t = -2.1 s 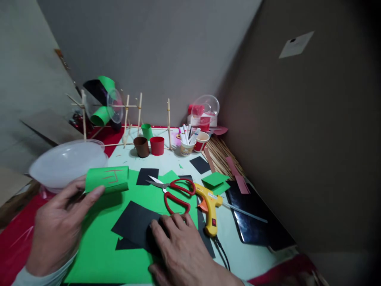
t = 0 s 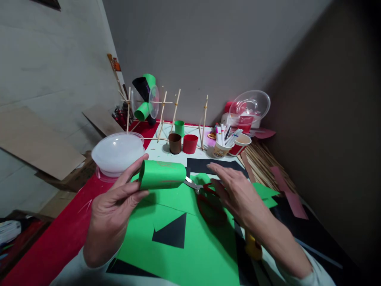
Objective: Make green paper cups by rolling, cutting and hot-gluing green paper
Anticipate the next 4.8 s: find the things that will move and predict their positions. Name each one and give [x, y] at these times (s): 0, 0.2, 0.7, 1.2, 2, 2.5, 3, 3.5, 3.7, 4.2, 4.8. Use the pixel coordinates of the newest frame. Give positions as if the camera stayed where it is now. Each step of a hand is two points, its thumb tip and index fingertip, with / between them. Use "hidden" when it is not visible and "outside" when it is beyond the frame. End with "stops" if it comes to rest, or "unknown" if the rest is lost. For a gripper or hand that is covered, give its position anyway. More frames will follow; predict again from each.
green paper ring with red markings: [163, 175] [166, 182] [181, 203] [188, 200] [183, 215] [189, 216] [189, 210] [188, 218] [187, 224] [189, 223] [182, 232]
left hand: [149, 187]/[150, 185] [157, 194]/[163, 199] [170, 199]/[172, 182] [178, 217]/[164, 180] [182, 213]/[174, 208] [185, 207]/[180, 198] [185, 214]/[178, 206] [185, 213]/[174, 204] [182, 213]/[173, 201] [180, 209]/[170, 206] [177, 210]/[168, 210]
right hand: [216, 178]/[207, 167] [203, 193]/[197, 173] [195, 204]/[195, 205] [204, 204]/[207, 207] [196, 215]/[202, 191] [193, 208]/[196, 194] [193, 212]/[196, 188] [191, 208]/[198, 209] [188, 221]/[192, 210] [196, 209]/[203, 210] [192, 217]/[197, 228]

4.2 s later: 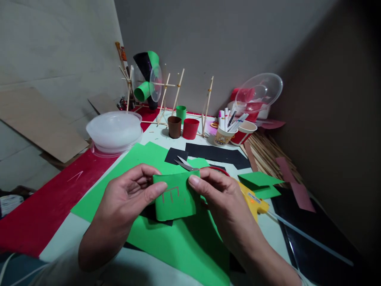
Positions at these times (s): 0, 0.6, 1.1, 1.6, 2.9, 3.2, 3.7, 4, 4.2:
green paper ring with red markings: [177, 195] [168, 202] [159, 211] [163, 218] [186, 170] [176, 159] [158, 146] [151, 139] [152, 142]
red-handled scissors: [201, 168] [201, 168] [201, 168] [201, 168] [201, 168] [201, 168] [198, 168] [209, 167] [197, 178]
left hand: [169, 180]/[159, 179] [165, 179]/[155, 180] [159, 181]/[153, 184] [169, 181]/[161, 187] [205, 171]/[192, 153] [192, 155]/[184, 145] [169, 142]/[166, 138] [164, 136]/[157, 139] [161, 136]/[158, 144]
right hand: [186, 181]/[194, 185] [180, 187]/[185, 199] [178, 190]/[179, 202] [177, 192]/[183, 209] [207, 163]/[197, 178] [211, 162]/[203, 161] [206, 184]/[200, 171] [203, 189]/[200, 168] [201, 210]/[187, 178]

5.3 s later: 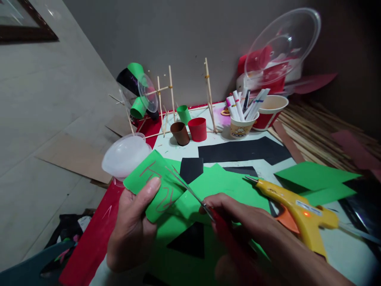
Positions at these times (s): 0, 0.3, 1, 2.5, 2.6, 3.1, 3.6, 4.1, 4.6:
green paper ring with red markings: [156, 184] [157, 184] [158, 186] [167, 191] [169, 192] [172, 195] [174, 191] [178, 189] [201, 208]
red-handled scissors: [212, 214] [210, 214] [212, 212] [213, 212] [214, 212] [216, 214] [233, 199] [217, 208] hidden
left hand: [165, 171]/[164, 182] [164, 173]/[166, 175] [165, 177]/[169, 175] [174, 183]/[167, 191] [178, 181]/[172, 197] [180, 186]/[179, 187] [182, 187]/[179, 185] [182, 182]/[180, 175] [189, 193]/[200, 178]
right hand: [222, 244]/[207, 226] [220, 249]/[208, 232] [222, 244]/[211, 232] [211, 236]/[207, 224] [211, 235]/[206, 221] [206, 223]/[210, 229] [216, 196]/[222, 207] [223, 210]/[223, 212] [200, 234]/[202, 174]

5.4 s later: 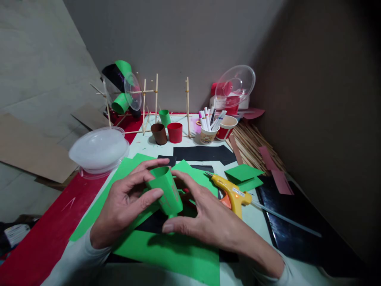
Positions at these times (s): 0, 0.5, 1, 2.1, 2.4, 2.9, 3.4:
green paper ring with red markings: [166, 191] [167, 211] [174, 176] [171, 179] [174, 178] [171, 177] [171, 176]
left hand: [165, 186]/[157, 195] [176, 204]/[171, 207] [153, 166]/[157, 173] [163, 181]/[155, 188] [170, 191]/[163, 194] [171, 195]/[162, 191] [156, 183]/[164, 179]
right hand: [159, 228]/[168, 169] [172, 210]/[174, 206] [189, 187]/[190, 190] [183, 191]/[184, 198] [182, 185]/[185, 190] [181, 189]/[188, 202] [184, 185]/[185, 188]

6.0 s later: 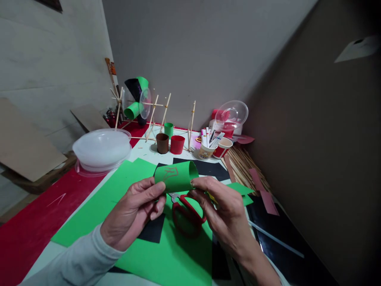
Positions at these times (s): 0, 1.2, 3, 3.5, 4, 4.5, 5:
green paper ring with red markings: [176, 177] [171, 195] [137, 216] stops
folded green paper piece: [242, 192] [242, 192] [242, 192] [236, 189] hidden hidden outside
left hand: [174, 185]/[158, 190] [168, 186]/[171, 184] unknown
right hand: [193, 192]/[187, 195] [191, 202]/[192, 217] [228, 195]/[226, 184] [223, 185]/[222, 176] [221, 181]/[223, 190] [191, 238]/[181, 257] [183, 265]/outside

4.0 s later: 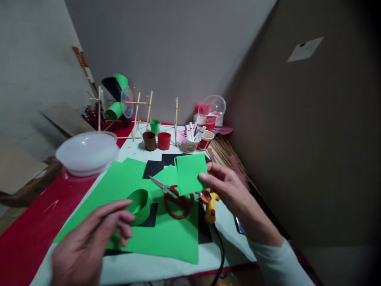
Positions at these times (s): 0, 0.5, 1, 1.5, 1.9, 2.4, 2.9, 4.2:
red-handled scissors: [171, 194] [171, 194] [171, 194] [171, 194] [170, 193] [169, 183] [180, 175] [176, 178]
folded green paper piece: hidden [154, 248] [160, 253] [83, 203] [120, 195] [118, 192] hidden [150, 159]
left hand: [123, 209]/[131, 205] [154, 230]/[153, 243] [157, 248]/[152, 265] [92, 211]/[88, 215] [124, 190]/[119, 195] [128, 188]/[126, 196] unknown
right hand: [199, 171]/[202, 177] [177, 217]/[171, 232] [173, 237]/[166, 257] [176, 220]/[174, 224] [184, 202]/[176, 193] [181, 195]/[175, 188] [172, 184]/[173, 171] [188, 181]/[161, 197]

